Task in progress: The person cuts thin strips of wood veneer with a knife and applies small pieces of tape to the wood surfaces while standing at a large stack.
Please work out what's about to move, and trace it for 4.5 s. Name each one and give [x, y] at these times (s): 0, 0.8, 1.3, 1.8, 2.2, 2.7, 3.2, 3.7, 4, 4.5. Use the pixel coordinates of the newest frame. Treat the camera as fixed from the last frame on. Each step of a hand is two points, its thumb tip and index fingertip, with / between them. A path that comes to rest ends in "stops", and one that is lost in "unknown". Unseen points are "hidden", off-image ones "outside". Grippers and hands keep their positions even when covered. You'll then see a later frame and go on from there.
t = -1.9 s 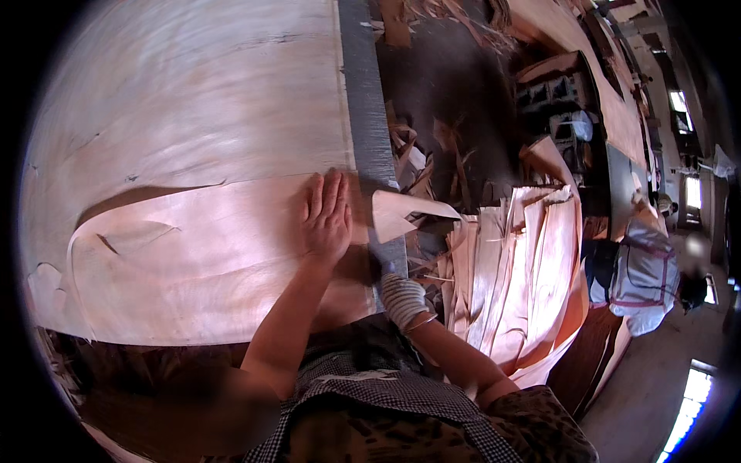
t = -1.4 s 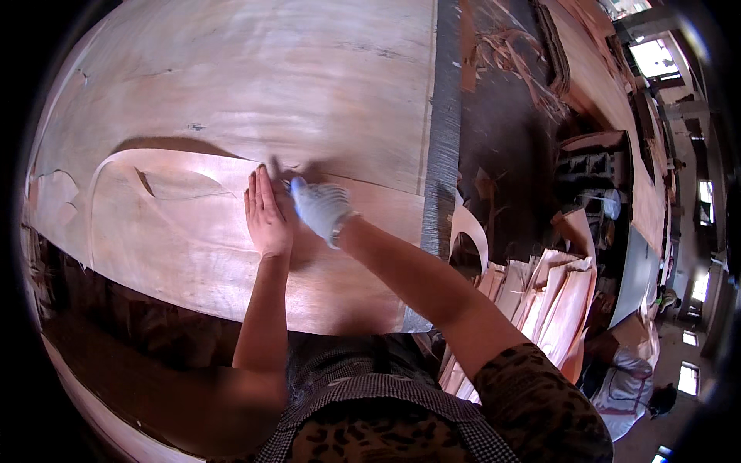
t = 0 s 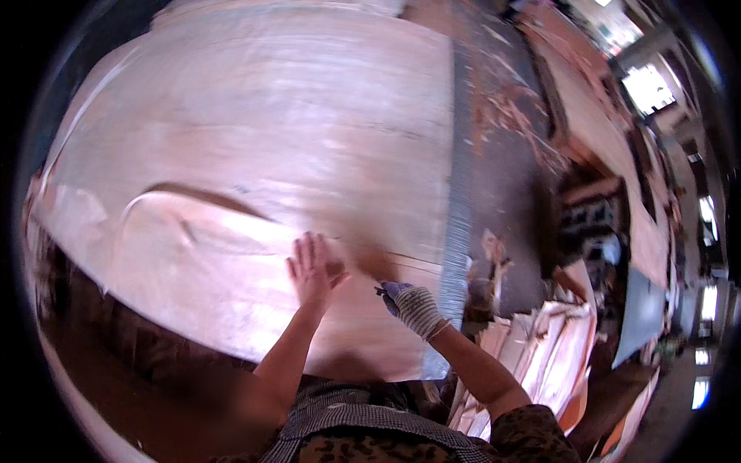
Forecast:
small dark-handled knife: [384, 293] [407, 267] [380, 253] [215, 267] [178, 239] [62, 239] [53, 197] [45, 167] hidden hidden
curled narrow veneer strip: [185, 208] [200, 339] hidden hidden hidden hidden hidden hidden hidden hidden
long twisted veneer strip: [93, 95] [93, 95] [93, 95] [93, 95] [93, 95] [93, 95] [93, 95] [72, 167] [56, 155] hidden
left hand: [342, 274]/[317, 237] [206, 418]/[203, 415] [204, 421]/[202, 416] [127, 370]/[125, 362] [87, 335]/[87, 328] [65, 315]/[67, 312] [39, 247]/[39, 242] [45, 201]/[43, 191] unknown
right hand: [399, 301]/[402, 296] [397, 274]/[401, 269] [371, 263]/[377, 262] [211, 267]/[220, 265] [168, 233]/[181, 228] [63, 240]/[62, 235] [52, 198]/[53, 194] [46, 166]/[45, 161] unknown

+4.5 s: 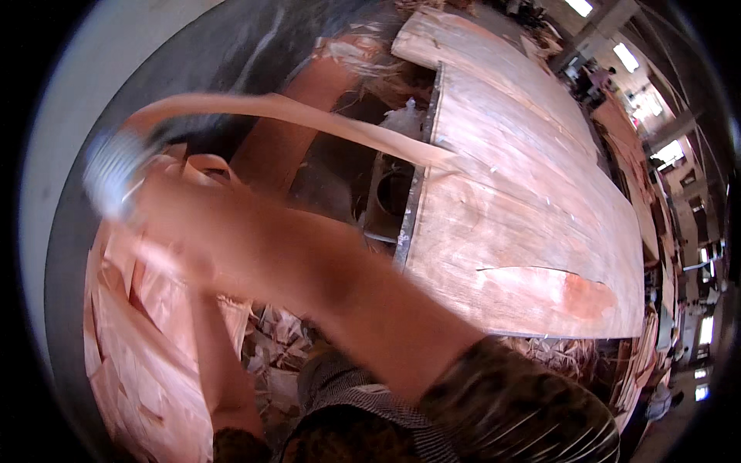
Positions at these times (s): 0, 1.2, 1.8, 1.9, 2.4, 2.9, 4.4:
small dark-handled knife: hidden [386, 307] [375, 333] [383, 326] [424, 296] [482, 275] [477, 290]
long twisted veneer strip: [197, 106] [160, 242] stops
left hand: [192, 234]/[196, 229] [248, 353]/[251, 346] [336, 275]/[337, 263] [353, 260]/[354, 246] [385, 225]/[395, 212] [457, 279]/[469, 269] [462, 261]/[461, 256]
right hand: [275, 167]/[268, 152] [379, 285]/[383, 290] [368, 308]/[367, 312] [372, 319]/[372, 322] [419, 308]/[422, 301] [481, 281]/[482, 274] [473, 287]/[476, 289]

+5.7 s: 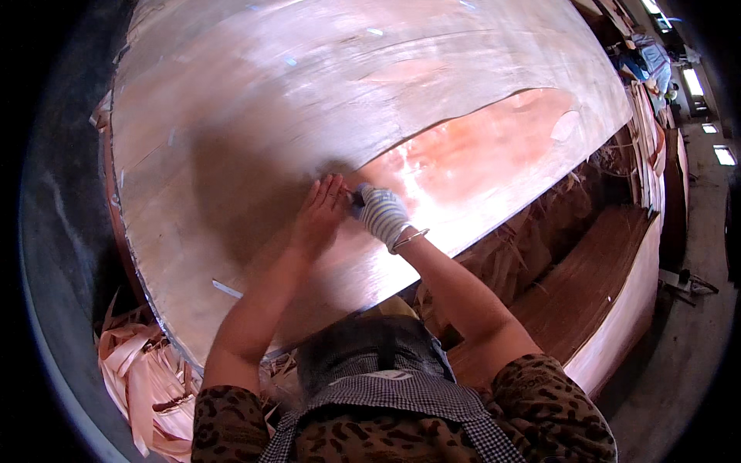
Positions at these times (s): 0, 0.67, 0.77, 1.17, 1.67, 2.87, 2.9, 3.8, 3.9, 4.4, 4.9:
small dark-handled knife: [355, 199] [462, 235] [498, 230] [495, 188] [478, 342] [197, 358] [187, 355] [145, 311] [158, 307] [202, 355] [255, 398]
white tape strip: [351, 197] [454, 236] [492, 220] [491, 190] hidden hidden hidden hidden hidden hidden hidden
long white tape strip: hidden hidden hidden hidden hidden hidden hidden [119, 256] [124, 268] [156, 284] [282, 405]
left hand: [332, 208]/[343, 185] [411, 245]/[418, 228] [415, 240]/[421, 224] [490, 195]/[499, 181] [337, 203]/[345, 174] [122, 189]/[125, 182] [120, 187]/[126, 182] [114, 290]/[116, 286] [122, 293]/[126, 287] [151, 257]/[158, 247] [178, 280]/[180, 258]
right hand: [357, 201]/[362, 198] [464, 236]/[466, 231] [491, 223]/[491, 220] [491, 186]/[494, 184] [469, 326]/[469, 328] [193, 358]/[197, 352] [186, 354]/[190, 348] [146, 311]/[146, 305] [156, 310]/[157, 305] [164, 274]/[169, 273] [304, 453]/[306, 451]

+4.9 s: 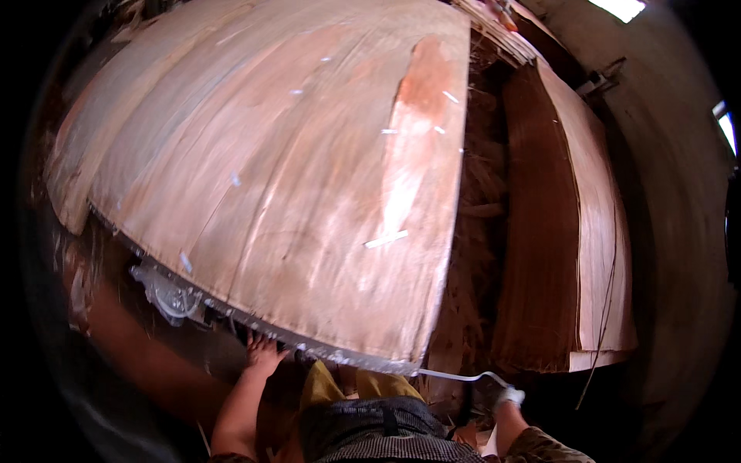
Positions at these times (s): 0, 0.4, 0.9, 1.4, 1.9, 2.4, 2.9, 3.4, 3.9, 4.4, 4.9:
small dark-handled knife: [445, 356] [489, 342] [537, 247] [545, 147] [445, 81] [438, 86] [428, 47] [434, 63] [440, 67] [399, 68] [408, 65]
long white tape strip: [454, 376] [462, 333] [471, 240] [509, 147] [467, 96] [453, 74] [440, 56] [427, 58] [435, 68] [432, 75] [438, 76]
left hand: [287, 352]/[272, 331] [454, 358]/[446, 341] [529, 236]/[524, 236] [479, 141]/[478, 131] [435, 87]/[430, 76] [436, 88]/[433, 79] [421, 45]/[417, 37] [421, 56]/[415, 48] [436, 62]/[433, 59] [406, 72]/[397, 62] [408, 71]/[399, 64]
right hand: [511, 383]/[508, 383] [485, 344]/[488, 341] [540, 234]/[534, 230] [542, 134]/[543, 134] [442, 81]/[440, 82] [441, 88]/[438, 88] [425, 46]/[424, 48] [431, 62]/[430, 64] [443, 67]/[441, 66] [399, 67]/[397, 69] [406, 67]/[405, 68]

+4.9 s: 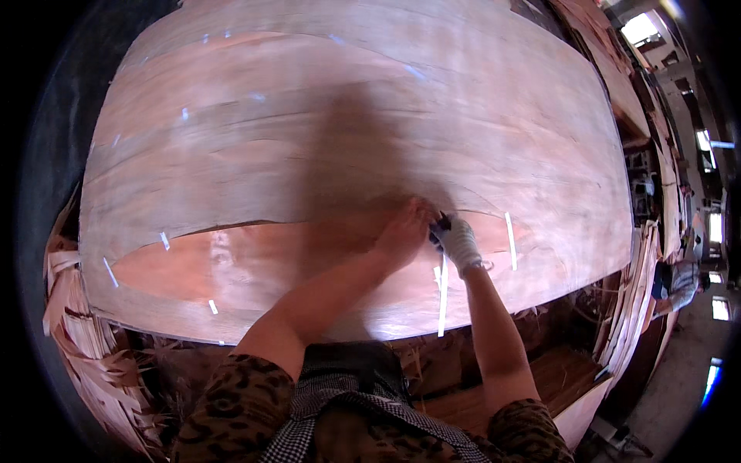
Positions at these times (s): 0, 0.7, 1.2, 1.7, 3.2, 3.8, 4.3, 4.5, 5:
small dark-handled knife: [442, 227] [323, 236] [269, 158] [363, 183] [528, 383] [601, 304] [600, 219] [602, 225] [613, 223]
long white tape strip: [443, 289] [330, 297] [280, 223] [327, 212] [523, 386] [595, 314] [602, 241] [600, 224] [612, 219]
left hand: [421, 233]/[428, 212] [298, 250]/[302, 227] [216, 170]/[213, 144] [287, 163]/[292, 141] [491, 241]/[506, 216] [545, 222]/[555, 210] [600, 222]/[606, 211] [598, 225]/[603, 215] [615, 217]/[616, 213]
right hand: [433, 226]/[436, 226] [309, 237]/[321, 234] [256, 161]/[266, 164] [336, 164]/[350, 170] [532, 374]/[534, 369] [602, 299]/[602, 298] [600, 216]/[598, 219] [605, 223]/[602, 225] [614, 224]/[614, 225]

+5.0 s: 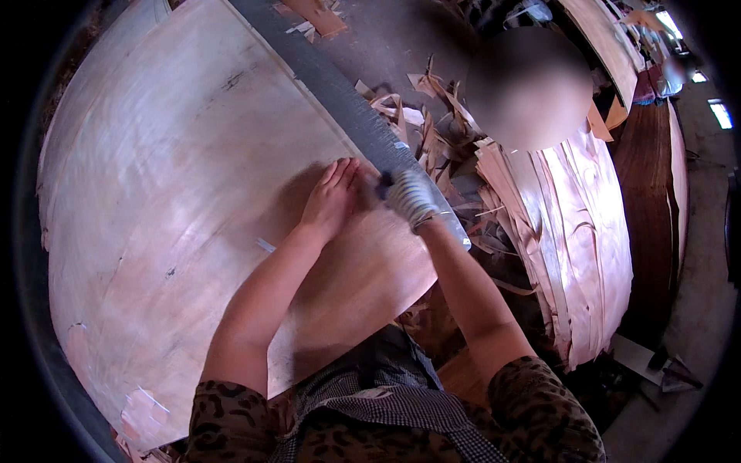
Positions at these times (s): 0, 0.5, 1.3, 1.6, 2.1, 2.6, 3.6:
small dark-handled knife: [382, 184] [411, 223] [392, 267] [392, 236] [392, 202] [260, 350] [173, 392]
long white tape strip: [373, 179] [401, 219] hidden hidden hidden hidden hidden
left hand: [349, 191]/[359, 171] [385, 234]/[389, 211] [260, 370]/[254, 355] [314, 282]/[313, 259] [339, 246]/[335, 234] [230, 423]/[216, 418] outside
right hand: [386, 185]/[393, 182] [419, 224]/[418, 222] [367, 255]/[368, 253] [365, 214]/[370, 223] [383, 194]/[380, 198] [256, 356]/[258, 348] [170, 394]/[170, 387]

